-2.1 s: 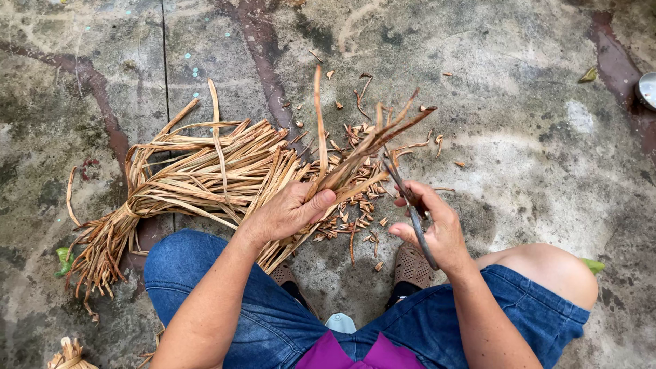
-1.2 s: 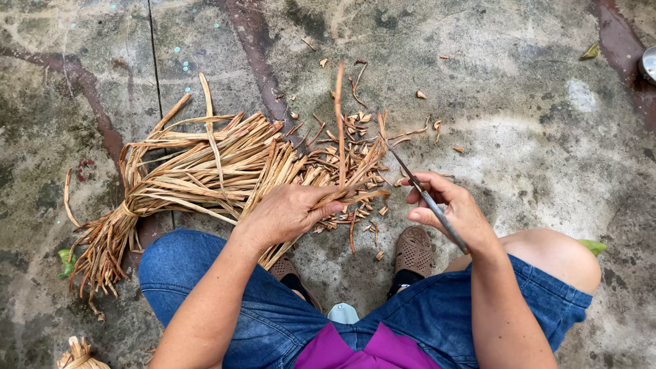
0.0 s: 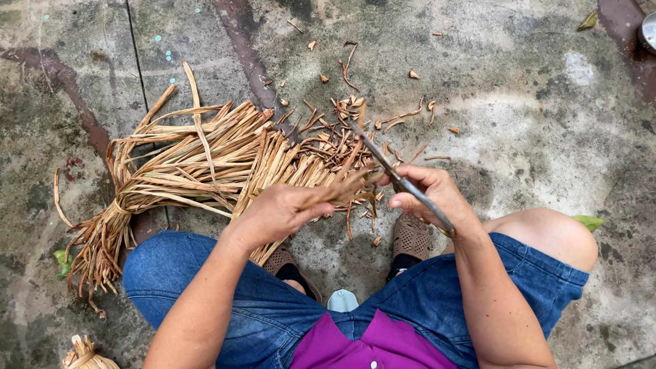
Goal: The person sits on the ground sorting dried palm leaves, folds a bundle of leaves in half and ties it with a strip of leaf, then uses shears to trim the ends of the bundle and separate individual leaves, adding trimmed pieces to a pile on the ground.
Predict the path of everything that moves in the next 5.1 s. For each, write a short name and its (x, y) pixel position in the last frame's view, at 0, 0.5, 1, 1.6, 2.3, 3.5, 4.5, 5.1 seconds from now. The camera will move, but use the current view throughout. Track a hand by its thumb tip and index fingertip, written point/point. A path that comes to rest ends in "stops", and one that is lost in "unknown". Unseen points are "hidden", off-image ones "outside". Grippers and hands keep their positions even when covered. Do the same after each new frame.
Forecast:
metal shears: (400, 181) (404, 173) (422, 155) (387, 146) (353, 204) (370, 185) (373, 189) (330, 243)
bunch of long pale dried leaves: (328, 193) (265, 165) (267, 167) (257, 173) (221, 154) (226, 170) (227, 155) (293, 148)
left hand: (329, 213)/(335, 194) (272, 166)/(295, 158) (272, 171)/(295, 167) (262, 180)/(291, 179) (208, 162)/(239, 153) (217, 178)/(245, 170) (216, 145)/(259, 133) (265, 118)/(298, 95)
right hand: (391, 202)/(386, 182) (399, 182)/(390, 167) (411, 166)/(399, 161) (396, 145)/(371, 151) (363, 209)/(339, 212) (379, 183)/(357, 191) (355, 201)/(354, 191) (302, 250)/(309, 213)

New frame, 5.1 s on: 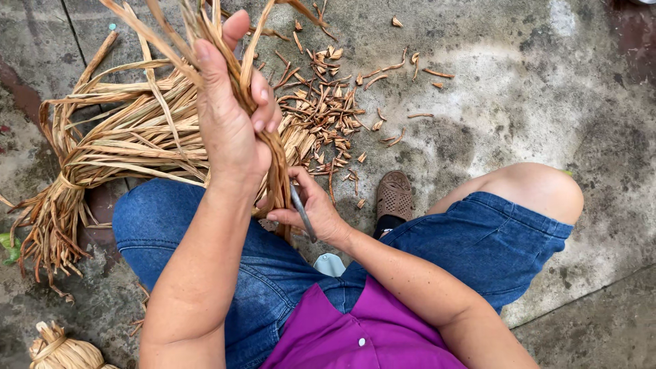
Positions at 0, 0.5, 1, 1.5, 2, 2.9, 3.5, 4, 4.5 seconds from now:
metal shears: (298, 205) (395, 93) (345, 113) (367, 85) (391, 120) (454, 85) (397, 137) (387, 123) (366, 106)
bunch of long pale dried leaves: (246, 97) (362, 105) (306, 96) (342, 76) (297, 76) (250, 69) (222, 51) (186, 51) (220, 115)
left hand: (199, 54)/(244, 26) (356, 161)/(345, 106) (333, 89)/(330, 82) (331, 79)/(327, 65) (321, 71)/(325, 53) (287, 78)/(282, 59) (236, 30)/(230, 14) (258, 43)/(237, 27) (311, 96)/(289, 87)
right hand: (268, 214)/(274, 174) (360, 85)/(365, 82) (325, 128)/(328, 113) (335, 121)/(348, 81) (368, 127)/(378, 92) (415, 119)/(442, 81) (373, 169)/(389, 124) (358, 156)/(367, 115) (347, 130)/(346, 106)

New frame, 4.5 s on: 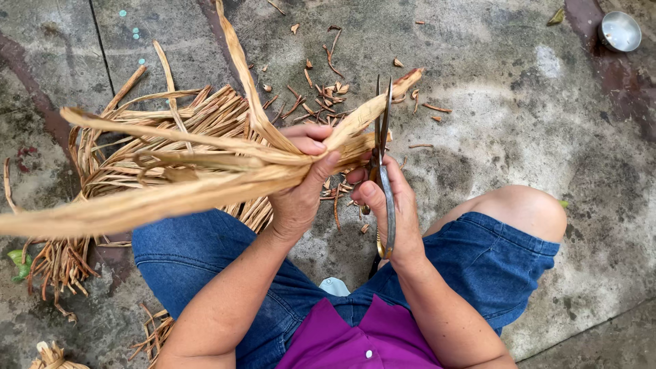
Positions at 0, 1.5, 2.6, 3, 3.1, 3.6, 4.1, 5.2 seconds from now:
metal shears: (380, 162) (419, 140) (402, 103) (524, 53) (482, 86) (432, 144) (446, 141) (325, 154)
bunch of long pale dried leaves: (261, 169) (265, 149) (354, 48) (534, 17) (499, 36) (428, 107) (423, 110) (423, 110)
left hand: (336, 154)/(318, 148) (342, 144)/(334, 139) (326, 103)/(331, 98) (303, 101)/(305, 90) (281, 94)/(282, 81) (163, 103)/(158, 85) (197, 213)/(213, 204) (233, 179)/(216, 161)
right hand: (365, 184)/(362, 159) (402, 149)/(402, 142) (381, 98)/(397, 63) (502, 46)/(547, 20) (472, 79)/(495, 72) (410, 141)/(442, 145) (432, 128)/(454, 141) (315, 154)/(318, 152)

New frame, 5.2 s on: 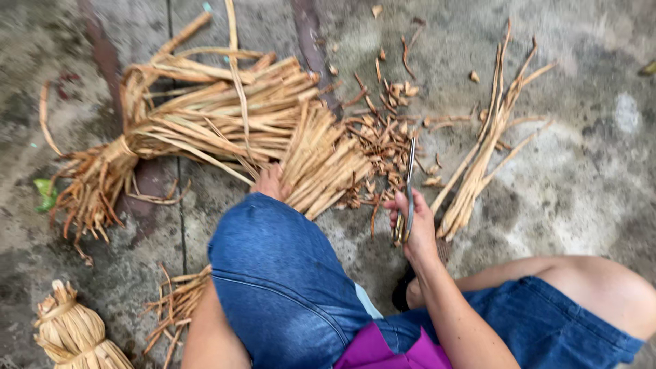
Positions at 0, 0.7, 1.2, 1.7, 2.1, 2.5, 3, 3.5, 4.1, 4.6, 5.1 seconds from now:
metal shears: (408, 190) (400, 203) (438, 187) (511, 155) (513, 144) (517, 152) (502, 173) (437, 200) (442, 193) (530, 179) (542, 171)
bunch of broad brown dried leaves: (287, 164) (253, 170) (186, 132) (449, 187) (435, 188) (428, 183) (402, 178) (390, 180) (393, 184) (437, 218) (402, 190)
left hand: (296, 186)/(282, 162) (263, 182)/(264, 173) (229, 160)/(225, 137) (445, 217)/(442, 206) (437, 200)/(442, 191) (436, 204)/(440, 193) (418, 195)/(418, 188) (411, 190)/(408, 181) (417, 196)/(417, 186) (447, 232)/(444, 215) (425, 197)/(424, 193)
right hand: (399, 189)/(398, 184) (389, 202)/(386, 194) (427, 202)/(423, 180) (479, 182)/(476, 148) (479, 170)/(499, 133) (481, 183)/(501, 144) (473, 198)/(491, 154) (416, 227)/(434, 183) (422, 215)/(430, 183) (489, 197)/(524, 166) (499, 194)/(522, 161)

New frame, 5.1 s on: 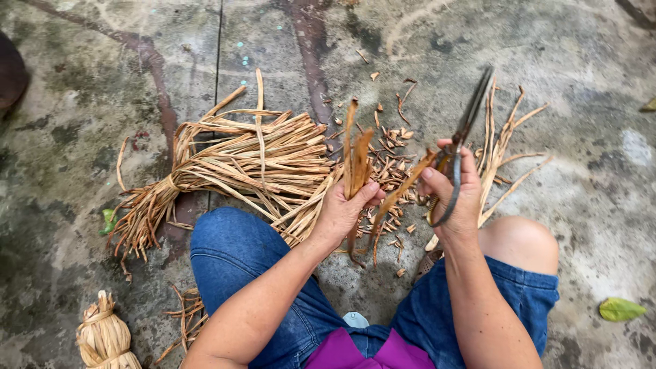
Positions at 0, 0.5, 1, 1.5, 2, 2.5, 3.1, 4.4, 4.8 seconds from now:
metal shears: (456, 149) (416, 161) (373, 187) (388, 182) (415, 181) (435, 169) (449, 166) (377, 196) (373, 195)
bunch of broad brown dried leaves: (356, 179) (349, 180) (332, 171) (334, 174) (351, 182) (375, 198) (331, 181) stops
left hand: (374, 184)/(377, 184) (371, 192)/(370, 183) (356, 180)/(351, 169) (359, 184)/(357, 172) (367, 191)/(375, 193) (389, 216)/(389, 200) (364, 191)/(361, 191) (351, 182)/(351, 177) (354, 185)/(355, 180)
right hand: (424, 170)/(442, 143) (388, 186)/(405, 156) (353, 213)/(376, 175) (364, 203)/(379, 178) (384, 195)/(403, 172) (402, 186)/(424, 160) (413, 187)/(427, 159) (353, 222)/(379, 180) (351, 221)/(375, 185)

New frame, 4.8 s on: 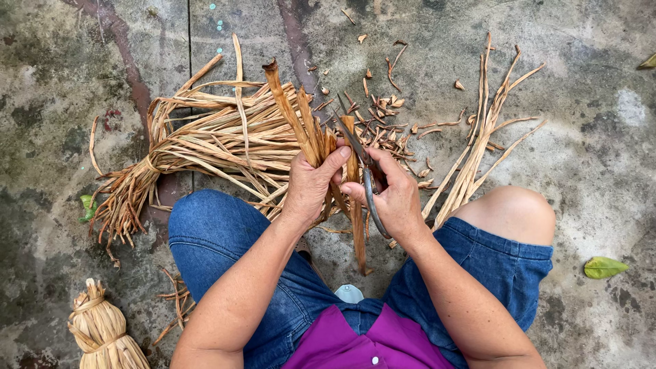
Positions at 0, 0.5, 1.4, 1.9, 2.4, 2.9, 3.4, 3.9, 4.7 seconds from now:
metal shears: (365, 162) (383, 152) (401, 144) (425, 134) (430, 131) (439, 131) (427, 139) (421, 138) (366, 166)
bunch of broad brown dried leaves: (316, 149) (321, 152) (365, 171) (372, 177) (354, 176) (312, 158) (346, 169) (351, 173) (319, 160)
left hand: (345, 152)/(346, 146) (347, 154)/(348, 147) (379, 181)/(386, 163) (382, 185)/(390, 163) (359, 162)/(372, 170) (324, 138)/(326, 147) (373, 173)/(363, 161) (377, 183)/(372, 169) (346, 158)/(345, 150)
right hand: (342, 189)/(367, 151) (356, 176)/(368, 149) (376, 160)/(393, 132) (393, 154)/(409, 127) (397, 155)/(407, 126) (404, 159)/(414, 129) (388, 161)/(405, 135) (382, 163)/(402, 132) (344, 196)/(364, 152)

